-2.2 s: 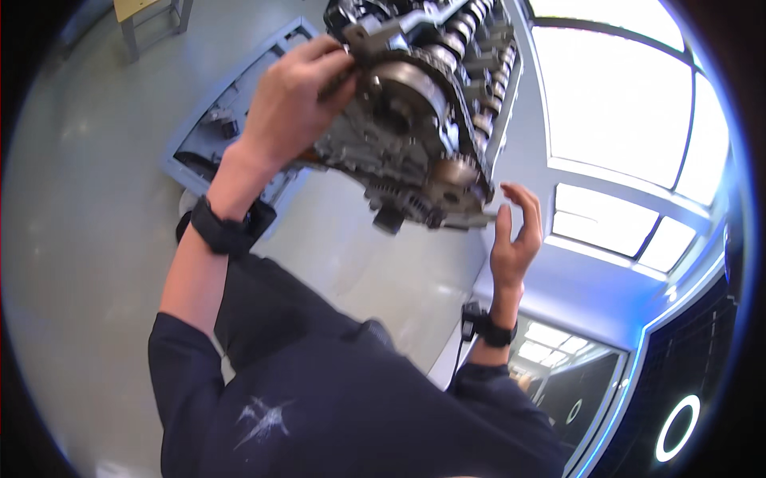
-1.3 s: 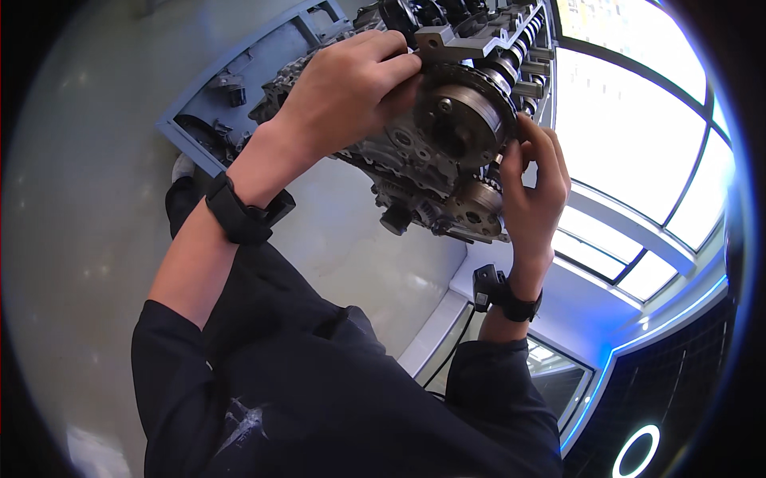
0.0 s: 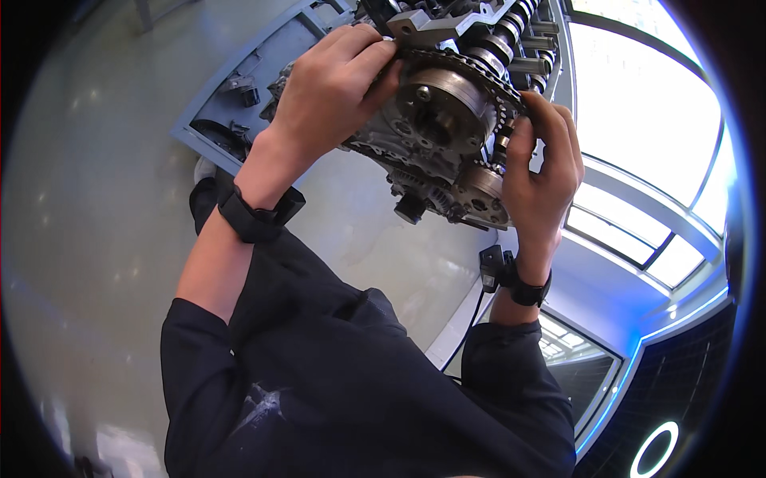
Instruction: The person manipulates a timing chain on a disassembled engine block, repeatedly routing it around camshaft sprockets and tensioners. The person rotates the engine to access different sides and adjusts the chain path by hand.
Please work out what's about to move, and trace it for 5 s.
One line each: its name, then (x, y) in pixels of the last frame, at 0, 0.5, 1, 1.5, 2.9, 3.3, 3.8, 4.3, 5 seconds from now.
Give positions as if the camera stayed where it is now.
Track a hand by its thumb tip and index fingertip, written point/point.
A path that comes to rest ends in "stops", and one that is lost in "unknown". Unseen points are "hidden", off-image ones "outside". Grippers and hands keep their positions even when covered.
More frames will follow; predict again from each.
metal timing chain: (464, 61) (460, 66) (451, 76) (445, 78) (462, 78) (475, 81) (451, 105) (444, 131) (448, 133)
left hand: (392, 63)/(393, 48) (389, 70)/(388, 45) (379, 80)/(379, 59) (388, 67)/(389, 50) (401, 63)/(401, 56) (429, 77)/(444, 55) (406, 77)/(420, 63) (386, 112)/(402, 95) (379, 118)/(389, 103)
right hand: (519, 119)/(521, 94) (516, 123)/(519, 96) (504, 127)/(506, 96) (499, 128)/(497, 97) (510, 118)/(509, 93) (504, 115)/(504, 89) (475, 147)/(487, 133) (479, 167)/(487, 153) (499, 163)/(504, 152)

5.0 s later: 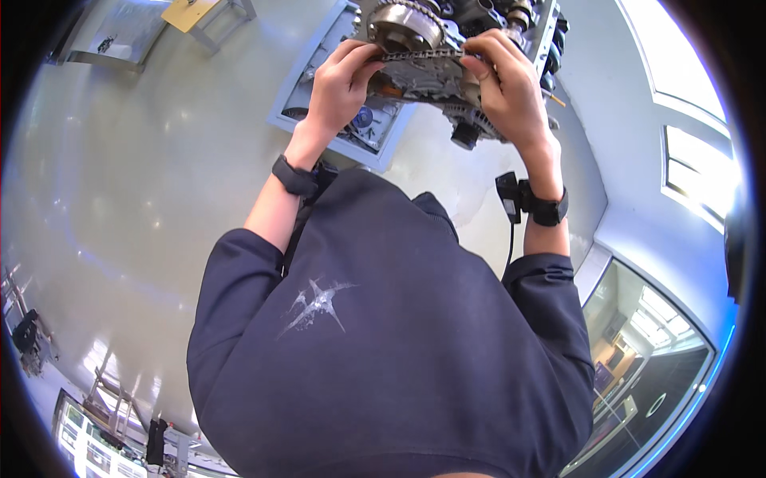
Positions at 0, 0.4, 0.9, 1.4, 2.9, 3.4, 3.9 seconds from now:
metal timing chain: (424, 54) (410, 52) (422, 85) (404, 92) (436, 20) stops
left hand: (380, 62)/(381, 50) (363, 51)/(368, 41) (384, 89)/(384, 72) (346, 77)/(346, 66) outside outside outside
right hand: (467, 60)/(467, 50) (456, 70)/(458, 58) (459, 91)/(464, 80) (439, 109)/(445, 99) (525, 61)/(519, 63) stops

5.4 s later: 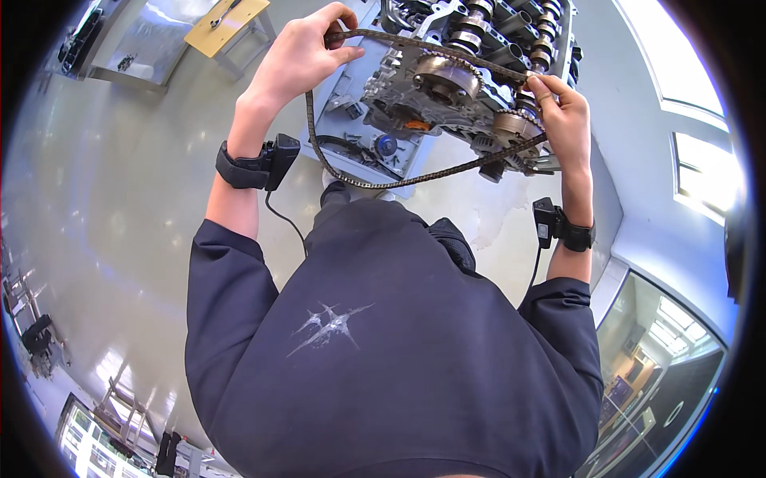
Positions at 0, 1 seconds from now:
left hand: (362, 51)/(350, 30) (354, 14)/(356, 21)

